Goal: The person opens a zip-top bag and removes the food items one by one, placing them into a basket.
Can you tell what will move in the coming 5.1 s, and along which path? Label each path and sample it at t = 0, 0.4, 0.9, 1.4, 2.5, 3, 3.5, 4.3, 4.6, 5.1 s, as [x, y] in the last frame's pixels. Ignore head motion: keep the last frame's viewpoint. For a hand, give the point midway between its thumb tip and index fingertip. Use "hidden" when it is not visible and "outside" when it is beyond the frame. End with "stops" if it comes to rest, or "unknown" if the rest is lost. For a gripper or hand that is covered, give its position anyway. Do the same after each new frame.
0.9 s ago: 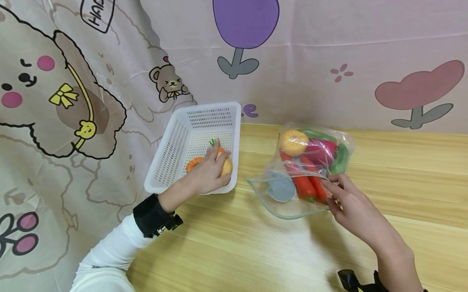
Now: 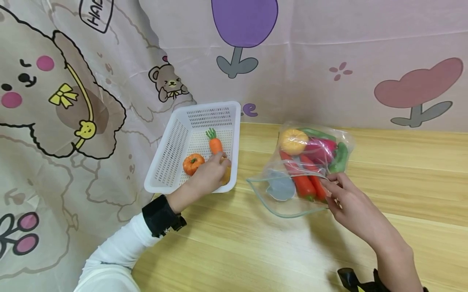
red chili pepper: [314, 180] [314, 180] [314, 180] [314, 180] [315, 178] [312, 180] [309, 180] [311, 193] [307, 196] [303, 205]
left hand: [228, 172] [247, 173] [294, 198] [314, 202] [322, 195] [322, 197] [326, 203] [322, 207] [320, 209] [317, 221]

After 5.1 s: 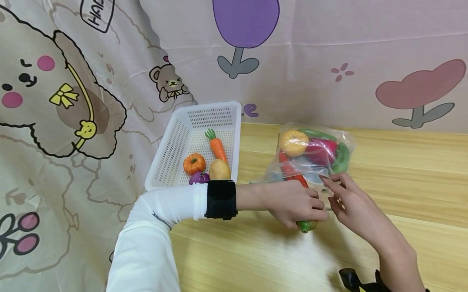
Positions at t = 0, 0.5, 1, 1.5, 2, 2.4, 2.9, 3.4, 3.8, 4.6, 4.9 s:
red chili pepper: [303, 207] [290, 224] [278, 220] [264, 214] [249, 194] [241, 180] [232, 170] [228, 165] [227, 155] [229, 146] [229, 146]
left hand: [317, 223] [308, 248] [292, 243] [277, 236] [260, 206] [249, 190] [242, 183] [240, 174] [242, 168] [291, 199] [311, 218]

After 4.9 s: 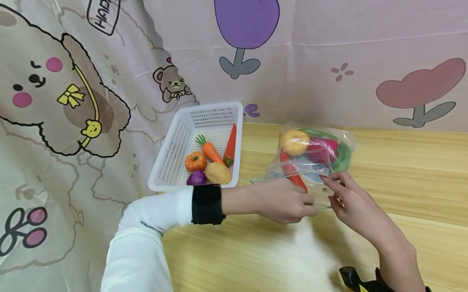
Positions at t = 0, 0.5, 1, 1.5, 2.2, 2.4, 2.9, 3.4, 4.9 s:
red chili pepper: [293, 175] [292, 172] [291, 171] [297, 179] [301, 194] [303, 207] [299, 217] [277, 206] [203, 168]
left hand: [311, 215] [312, 199] [311, 197] [319, 200] [319, 207] [323, 219] [322, 244] [301, 235] [246, 173]

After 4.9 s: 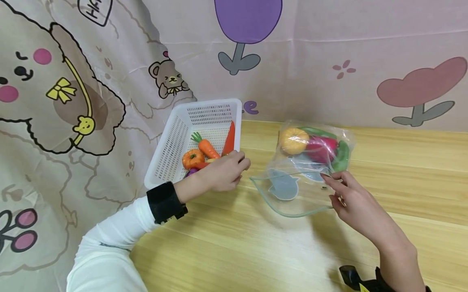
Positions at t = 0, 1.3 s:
left hand: [246, 172] [294, 194]

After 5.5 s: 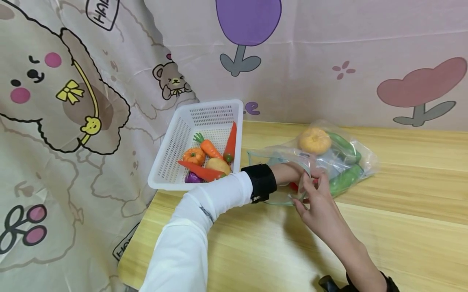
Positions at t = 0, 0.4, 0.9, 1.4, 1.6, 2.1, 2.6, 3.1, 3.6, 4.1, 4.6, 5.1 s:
red bell pepper: [298, 182] [290, 183] [272, 195] [233, 166] [226, 162] [224, 157] [220, 150] stops
yellow pumpkin: [314, 140] [314, 140] [314, 140] [314, 140] [314, 140] [314, 140] [314, 140] [314, 140] [314, 140] [317, 140] [318, 148] [315, 161]
left hand: [317, 184] [308, 189] [283, 198] [239, 168] [231, 164] [231, 155] [279, 170] [309, 182] [324, 152] [333, 144] [327, 150] [327, 160]
right hand: [302, 190] [306, 189] [311, 186] [316, 184] [317, 184] [316, 185] [316, 185] [312, 189] [307, 190] [300, 195] [298, 196] [306, 192]

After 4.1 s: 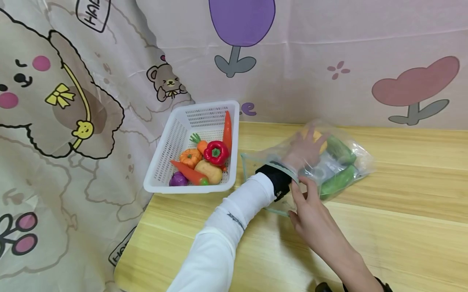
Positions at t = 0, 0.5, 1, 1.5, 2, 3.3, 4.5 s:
yellow pumpkin: [314, 140] [315, 149] [312, 163] [296, 178] [275, 189] [218, 168] [203, 159]
left hand: [330, 144] [324, 150] [324, 160] [307, 179] [283, 196] [224, 175] [201, 154]
right hand: [297, 197] [295, 197] [303, 194] [306, 191] [311, 190] stops

